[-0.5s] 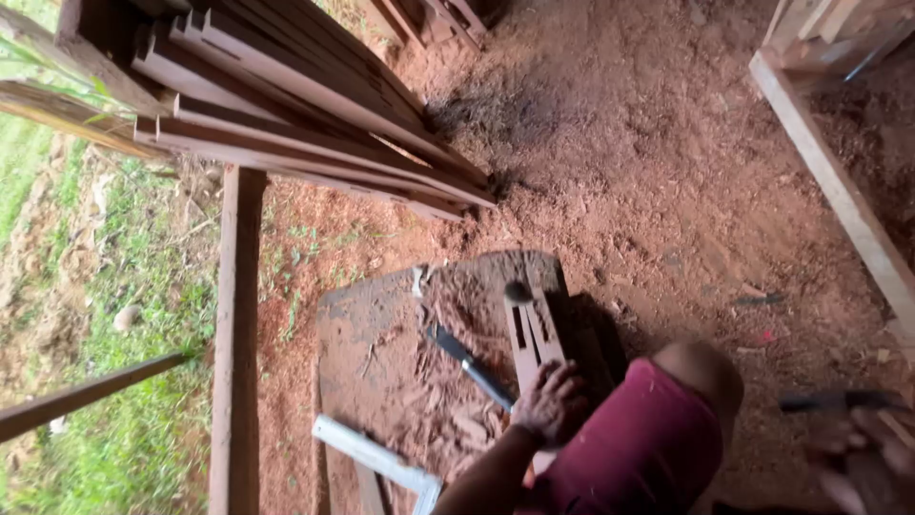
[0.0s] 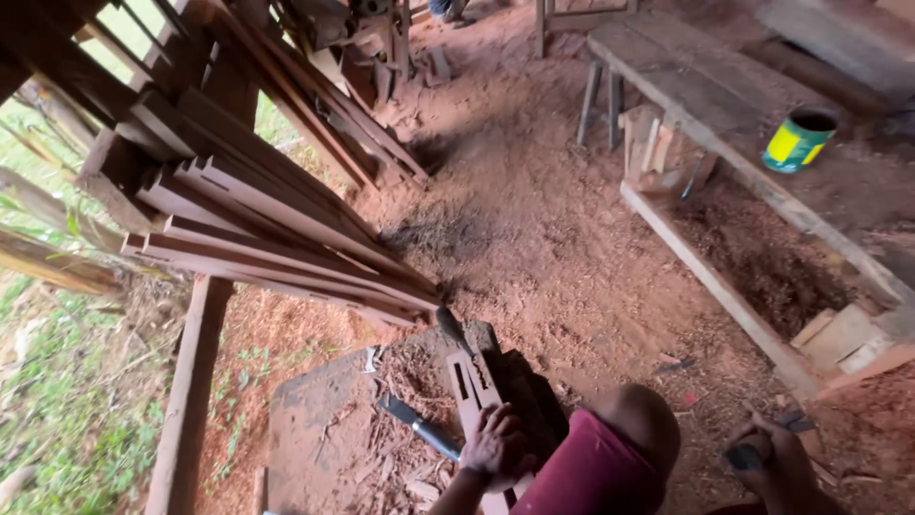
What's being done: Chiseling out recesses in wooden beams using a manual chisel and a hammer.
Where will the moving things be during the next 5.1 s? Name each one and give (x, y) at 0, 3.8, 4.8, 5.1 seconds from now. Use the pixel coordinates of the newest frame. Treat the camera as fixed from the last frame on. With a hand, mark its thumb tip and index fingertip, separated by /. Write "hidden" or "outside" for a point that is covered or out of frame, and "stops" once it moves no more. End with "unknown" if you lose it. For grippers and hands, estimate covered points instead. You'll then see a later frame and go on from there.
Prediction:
claw hammer: (761, 441) hidden (817, 461) (804, 448)
narrow chisel with dark handle: (453, 332) hidden (361, 391) (388, 445)
right hand: (752, 412)/(740, 432) (823, 298)/(810, 303) (801, 430)/(797, 430) (786, 417)/(781, 421)

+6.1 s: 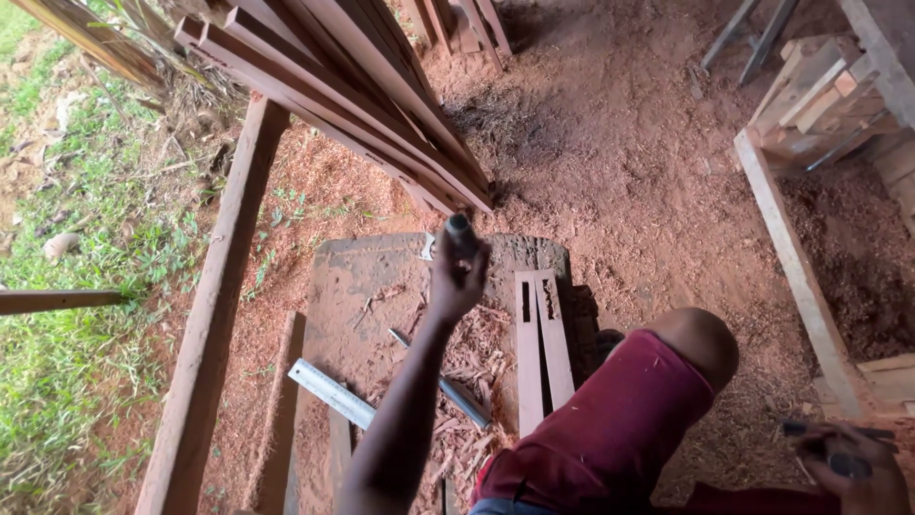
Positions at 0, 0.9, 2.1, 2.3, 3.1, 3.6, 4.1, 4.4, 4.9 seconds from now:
claw hammer: (841, 448) (834, 456) (842, 457) (843, 459) (870, 397) (592, 274) (585, 286) (642, 261) (689, 343)
wide chisel with black handle: (459, 239) (534, 259) (537, 261) (537, 255) (535, 243) (544, 240) (552, 236) (558, 234) (588, 292)
left hand: (487, 248)/(467, 215) (581, 252)/(570, 244) (578, 267)/(569, 266) (578, 262)/(566, 261) (572, 257)/(563, 257) (576, 253)/(571, 253) (580, 260)/(586, 240) (583, 257)/(580, 247) (612, 315)/(598, 307)
right hand: (841, 419)/(836, 421) (824, 427)/(814, 431) (832, 426)/(824, 433) (838, 428)/(822, 432) (850, 404)/(880, 370) (594, 315)/(609, 259) (585, 328)/(594, 268) (616, 313)/(644, 253) (666, 350)/(696, 294)

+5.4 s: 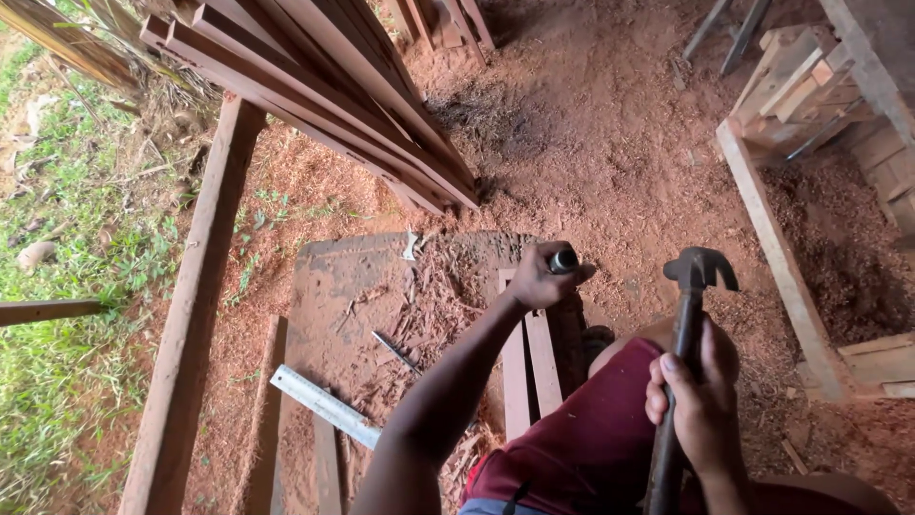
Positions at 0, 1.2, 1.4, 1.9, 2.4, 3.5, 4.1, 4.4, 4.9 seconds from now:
claw hammer: (685, 351) (684, 343) (667, 331) (624, 305) (706, 290) (670, 335) (671, 337) (668, 336) (679, 303)
left hand: (590, 273)/(574, 277) (580, 272)/(568, 274) (570, 266)/(563, 257) (577, 270)/(564, 264) (572, 272)/(559, 273) (590, 278)/(580, 264) (585, 260)/(569, 262) (582, 264)/(571, 269) (581, 267)/(569, 273)
right hand: (669, 358)/(688, 307) (665, 349)/(690, 294) (648, 343)/(674, 281) (604, 346)/(627, 285) (635, 338)/(687, 292) (645, 357)/(675, 307) (644, 355)/(676, 304) (642, 357)/(672, 305) (649, 342)/(676, 283)

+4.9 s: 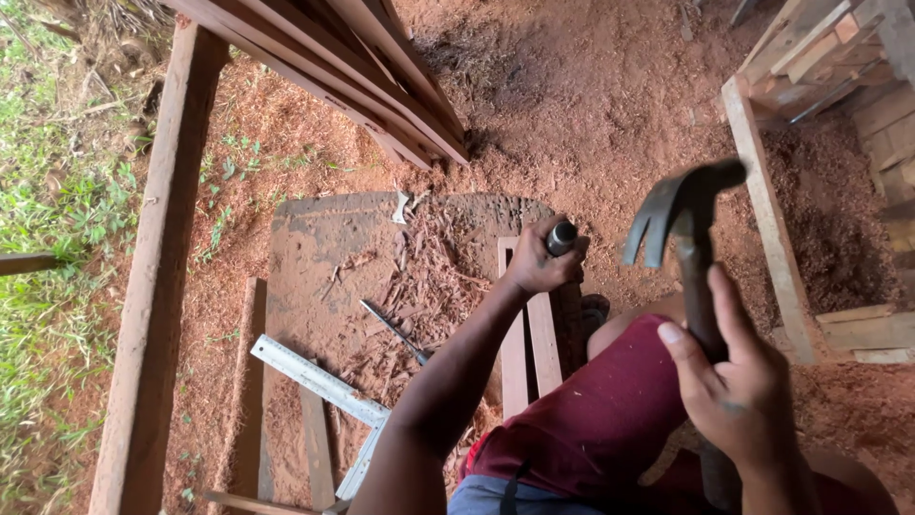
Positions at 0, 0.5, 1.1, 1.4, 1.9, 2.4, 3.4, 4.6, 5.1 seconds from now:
claw hammer: (701, 293) (731, 277) (827, 322) (609, 296) (583, 313) (700, 326) stops
wide chisel with black handle: (558, 240) (562, 238) (551, 254) (542, 238) (524, 208) (502, 173) (503, 243) (514, 230) (514, 225)
left hand: (585, 244)/(571, 249) (583, 247)/(576, 248) (568, 261)/(562, 255) (564, 263)/(564, 246) (569, 278)/(568, 255) (539, 178)/(519, 156) (518, 223)/(511, 234) (542, 221)/(529, 231) (542, 215)/(529, 226)
right hand: (665, 334)/(699, 272) (677, 327)/(733, 260) (710, 336)/(754, 300) (610, 347)/(629, 289) (594, 350)/(601, 289) (674, 334)/(703, 272) (676, 338)/(705, 274) (669, 336)/(705, 286) (673, 340)/(711, 287)

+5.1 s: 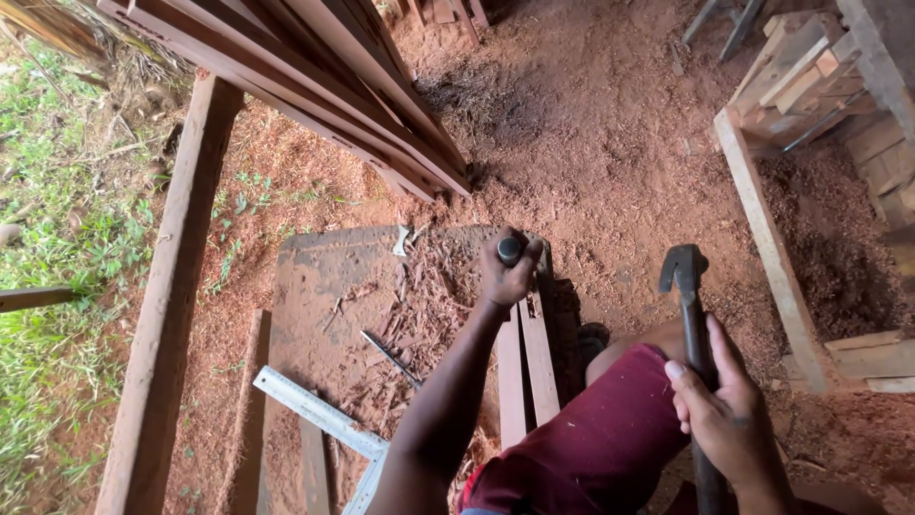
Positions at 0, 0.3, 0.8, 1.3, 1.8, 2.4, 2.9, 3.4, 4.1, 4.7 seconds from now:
claw hammer: (698, 348) (694, 346) (695, 343) (697, 344) (698, 344) (698, 345) (699, 343) (696, 341) (673, 321) (762, 280)
wide chisel with black handle: (510, 253) (517, 260) (521, 247) (507, 296) (512, 273) (512, 276) (513, 278) (517, 257) (525, 260) (532, 251)
left hand: (538, 243)/(526, 254) (537, 253)/(530, 260) (543, 243)/(535, 251) (536, 283)/(523, 288) (535, 265)/(528, 270) (536, 268)/(528, 270) (540, 271)/(529, 273) (541, 252)/(532, 256) (548, 259)/(538, 262) (555, 250)/(539, 258)
right hand: (669, 367)/(707, 313) (671, 369)/(707, 311) (668, 365)/(704, 311) (672, 369)/(708, 312) (675, 371)/(707, 311) (675, 371)/(706, 309) (676, 371)/(706, 310) (671, 367)/(704, 308) (639, 361)/(678, 304) (658, 318)/(697, 263)

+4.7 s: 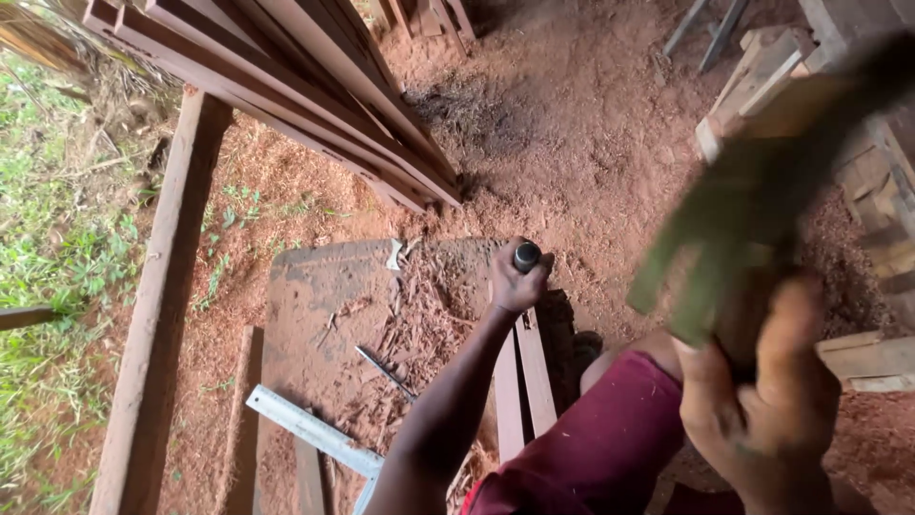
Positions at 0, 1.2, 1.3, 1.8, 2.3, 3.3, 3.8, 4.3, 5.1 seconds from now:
claw hammer: (751, 286) (673, 323) (676, 329) (692, 345) (699, 341) (696, 341) (574, 314) (580, 308) (669, 357)
wide chisel with black handle: (525, 259) (472, 280) (476, 268) (495, 269) (498, 281) (507, 255) (518, 268) (528, 280) (508, 281)
left hand: (548, 258)/(532, 266) (487, 269)/(486, 273) (488, 260)/(483, 265) (520, 266)/(511, 262) (524, 265)/(511, 275) (534, 248)/(525, 258) (546, 275)/(540, 262) (559, 278)/(551, 262) (536, 270)/(518, 280)
right hand: (653, 325)/(689, 271) (646, 345)/(685, 294) (648, 349)/(689, 298) (660, 352)/(696, 300) (669, 355)/(705, 297) (668, 357)/(701, 298) (587, 361)/(595, 303) (597, 347)/(602, 304) (650, 370)/(676, 313)

